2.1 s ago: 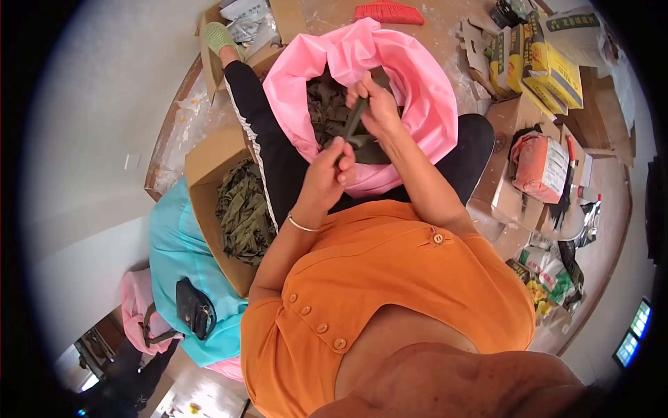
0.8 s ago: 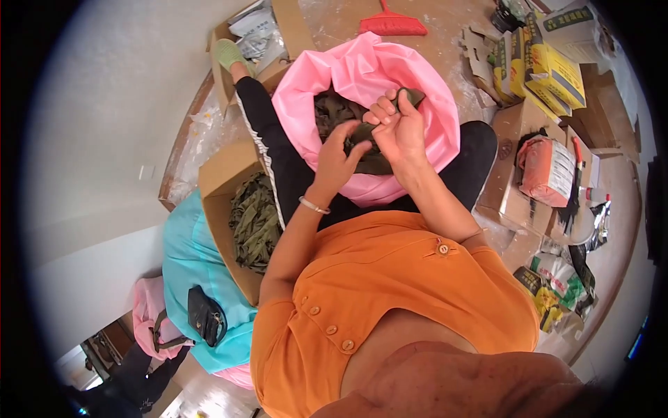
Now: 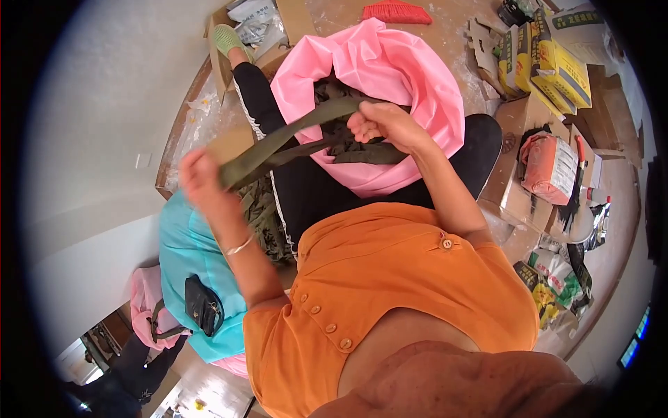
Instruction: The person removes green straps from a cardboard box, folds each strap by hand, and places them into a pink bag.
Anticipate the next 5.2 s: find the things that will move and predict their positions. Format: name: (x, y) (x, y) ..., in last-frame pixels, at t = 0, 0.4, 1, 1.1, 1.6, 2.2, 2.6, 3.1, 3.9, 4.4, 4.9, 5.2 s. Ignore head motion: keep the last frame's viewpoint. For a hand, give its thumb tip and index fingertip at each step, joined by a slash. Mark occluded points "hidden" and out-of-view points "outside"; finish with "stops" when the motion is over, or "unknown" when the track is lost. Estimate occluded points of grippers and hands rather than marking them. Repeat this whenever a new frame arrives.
olive green fabric strap: (273, 141) (224, 220) hidden hidden hidden hidden hidden hidden hidden hidden hidden hidden
olive green fabric strap: hidden hidden (390, 125) (389, 117) (365, 122) (366, 139) (425, 109) (401, 87) (398, 89) (397, 89) (372, 97) (362, 69)
left hand: (211, 159)/(211, 154) (193, 222)/(190, 213) (380, 139)/(380, 109) (383, 133)/(384, 111) (358, 121)/(364, 109) (352, 121)/(362, 112) (413, 81)/(415, 78) (394, 53)/(392, 51) (387, 56)/(386, 54) (389, 57)/(388, 55) (359, 58)/(361, 58) (364, 58)/(362, 51)
right hand: (367, 99)/(359, 108) (348, 117)/(350, 118) (404, 109)/(394, 110) (414, 101)/(403, 95) (379, 123)/(375, 104) (375, 136)/(374, 129) (432, 86)/(426, 83) (408, 61)/(405, 55) (399, 64)/(399, 58) (397, 67)/(397, 62) (370, 75)/(364, 64) (379, 70)/(371, 67)

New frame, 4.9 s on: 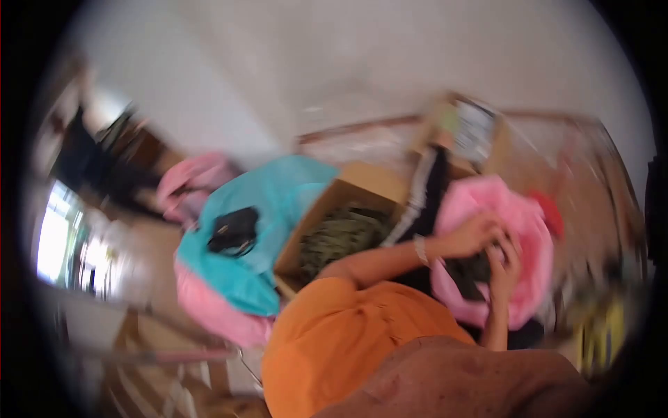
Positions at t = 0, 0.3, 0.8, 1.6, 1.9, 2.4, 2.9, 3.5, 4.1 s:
olive green fabric strap: (475, 269) (493, 244) (491, 256) (489, 258) (482, 258) (484, 260) (484, 269) (484, 262) (488, 256)
left hand: (500, 234)/(502, 236) (503, 238)/(508, 231) (496, 249)/(496, 247) (486, 250)/(489, 246) (477, 251)/(478, 250) (483, 251)/(482, 252) (483, 256)/(484, 258) (490, 243)/(489, 250) (493, 238)/(488, 242)
right hand: (492, 253)/(497, 242) (501, 258)/(499, 249) (497, 257)/(499, 239) (491, 257)/(493, 247) (485, 258)/(489, 248) (488, 258)/(498, 252) (493, 264)/(496, 261) stops

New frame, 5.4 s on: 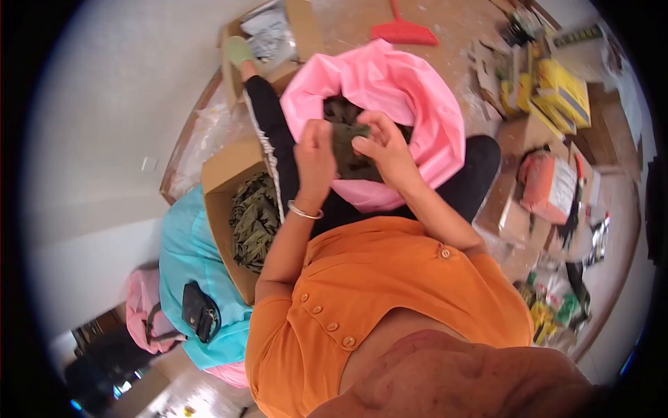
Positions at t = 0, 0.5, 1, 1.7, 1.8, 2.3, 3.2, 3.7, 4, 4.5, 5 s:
olive green fabric strap: (347, 144) (379, 119) (366, 111) (364, 120) (366, 114) (358, 121) (388, 116) (407, 134) (407, 147) (360, 174) (369, 178)
left hand: (334, 129)/(338, 135) (378, 130)/(382, 139) (364, 123)/(367, 131) (357, 122)/(367, 133) (361, 120)/(371, 131) (346, 114)/(359, 123) (378, 125)/(395, 138) (413, 174)/(426, 191) (386, 156)/(402, 166) (338, 143)/(348, 148) (351, 137)/(358, 142)
right hand: (361, 146)/(362, 126) (388, 116)/(382, 95) (381, 96)/(375, 93) (372, 105)/(366, 110) (375, 103)/(369, 108) (376, 99)/(378, 113) (399, 88)/(388, 96) (419, 113)/(403, 126) (424, 108)/(407, 122) (406, 137)/(401, 169) (389, 199)/(385, 226)

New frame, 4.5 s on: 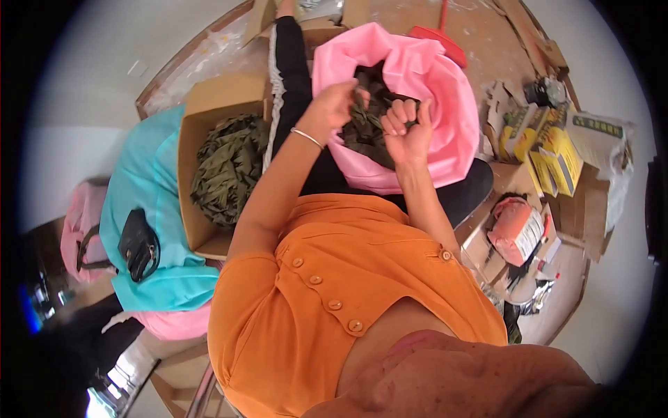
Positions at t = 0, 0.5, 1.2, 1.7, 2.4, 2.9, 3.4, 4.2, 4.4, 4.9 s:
olive green fabric strap: (374, 116) (382, 121) (409, 115) (350, 93) hidden hidden hidden hidden hidden hidden
olive green fabric strap: hidden hidden hidden hidden hidden (409, 117) (397, 110) (374, 129) (371, 131) (357, 138)
left hand: (362, 84)/(369, 92) (372, 86)/(376, 93) (397, 100)/(399, 103) (302, 54)/(307, 56) (241, 140)/(237, 123) (402, 133)/(410, 107) (390, 126)/(395, 107) (375, 128)/(381, 106) (375, 126)/(385, 102) (363, 123)/(368, 112)
right hand: (430, 100)/(416, 122) (409, 133)/(392, 159) (457, 111)/(449, 123) (434, 87)/(411, 90) (364, 124)/(361, 113) (444, 125)/(442, 111) (403, 116)/(413, 101) (387, 122)/(389, 109) (377, 125)/(377, 113) (369, 125)/(372, 114)

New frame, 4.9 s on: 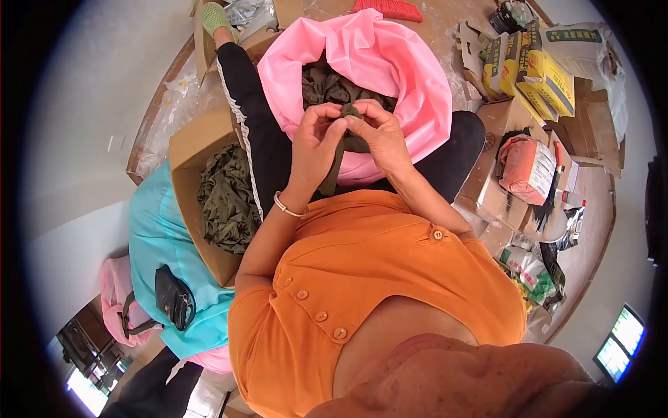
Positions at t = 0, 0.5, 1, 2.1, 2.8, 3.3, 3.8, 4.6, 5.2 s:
olive green fabric strap: (342, 141) (339, 148) (348, 146) (334, 153) (335, 158) (315, 153) (329, 156) (397, 120) (324, 140)
left hand: (342, 125)/(342, 113) (338, 129)/(337, 122) (319, 122)/(315, 118) (330, 135)/(327, 130) (333, 135)/(330, 132) (303, 130)/(304, 123) (319, 134)/(321, 128) (389, 93)/(394, 99) (294, 88)/(299, 93)
right hand: (348, 123)/(347, 112) (349, 127)/(346, 118) (356, 122)/(351, 117) (339, 131)/(336, 129) (341, 128)/(339, 118) (358, 116)/(366, 100) (341, 138)/(342, 130) (408, 99)/(407, 94) (399, 85)/(394, 80)

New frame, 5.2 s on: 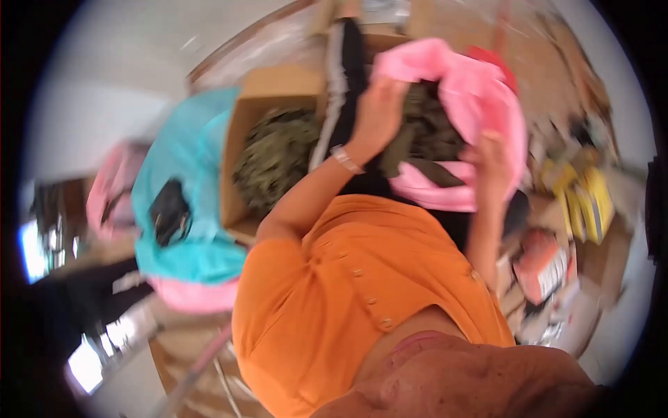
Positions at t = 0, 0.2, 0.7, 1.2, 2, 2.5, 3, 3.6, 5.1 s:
olive green fabric strap: (397, 146) (406, 135) (417, 146) (434, 162) (439, 143) (447, 117) (451, 99) (456, 110) (449, 110)
left hand: (403, 87)/(402, 94) (410, 101)/(410, 111) (422, 121)/(418, 127) (440, 140)/(433, 141) (440, 126)/(435, 131) (451, 88)/(444, 96) (447, 73)/(441, 75) (459, 102)/(456, 100) (444, 115)/(448, 128)
right hand: (485, 145)/(483, 139) (434, 141)/(445, 131) (437, 148)/(444, 144) (456, 151)/(456, 148) (467, 142)/(461, 131) (476, 100)/(468, 89) (484, 86)/(480, 86) (481, 92)/(472, 87) (469, 106)/(456, 111)

